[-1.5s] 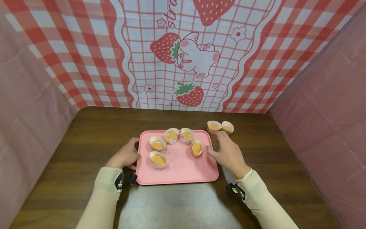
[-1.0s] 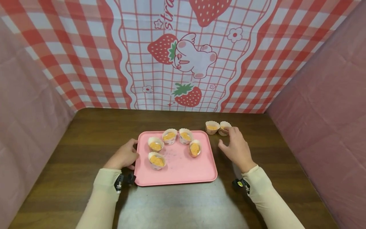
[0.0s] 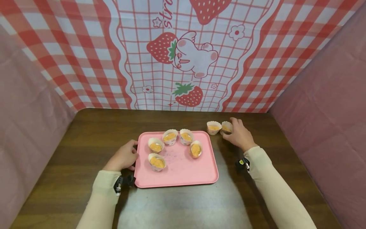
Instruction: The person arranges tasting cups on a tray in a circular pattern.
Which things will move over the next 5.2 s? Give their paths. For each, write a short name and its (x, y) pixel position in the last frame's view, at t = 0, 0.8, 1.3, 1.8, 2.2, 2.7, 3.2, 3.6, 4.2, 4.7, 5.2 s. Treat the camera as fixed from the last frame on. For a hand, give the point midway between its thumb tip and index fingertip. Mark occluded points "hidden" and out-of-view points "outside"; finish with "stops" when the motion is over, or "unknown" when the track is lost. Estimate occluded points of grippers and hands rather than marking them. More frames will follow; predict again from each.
paper tasting cup with orange filling: (226, 128) (226, 127) (227, 124) (218, 126) (212, 128) (203, 135) (189, 149) (185, 163) stops
right hand: (229, 126) (228, 127) (229, 123) (218, 124) (212, 127) (202, 134) (192, 149) (186, 162) (187, 162) (196, 144) (203, 134)

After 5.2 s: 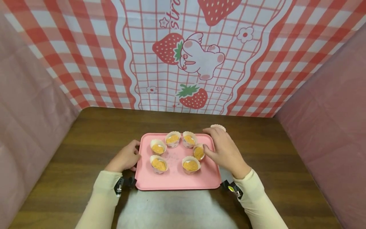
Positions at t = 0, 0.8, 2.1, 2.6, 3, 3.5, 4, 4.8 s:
paper tasting cup with orange filling: (218, 129) (218, 129) (217, 132) (217, 132) (216, 133) (215, 136) (190, 162) (174, 178)
right hand: (207, 138) (222, 129) (220, 131) (219, 132) (219, 133) (217, 135) (193, 157) (177, 175)

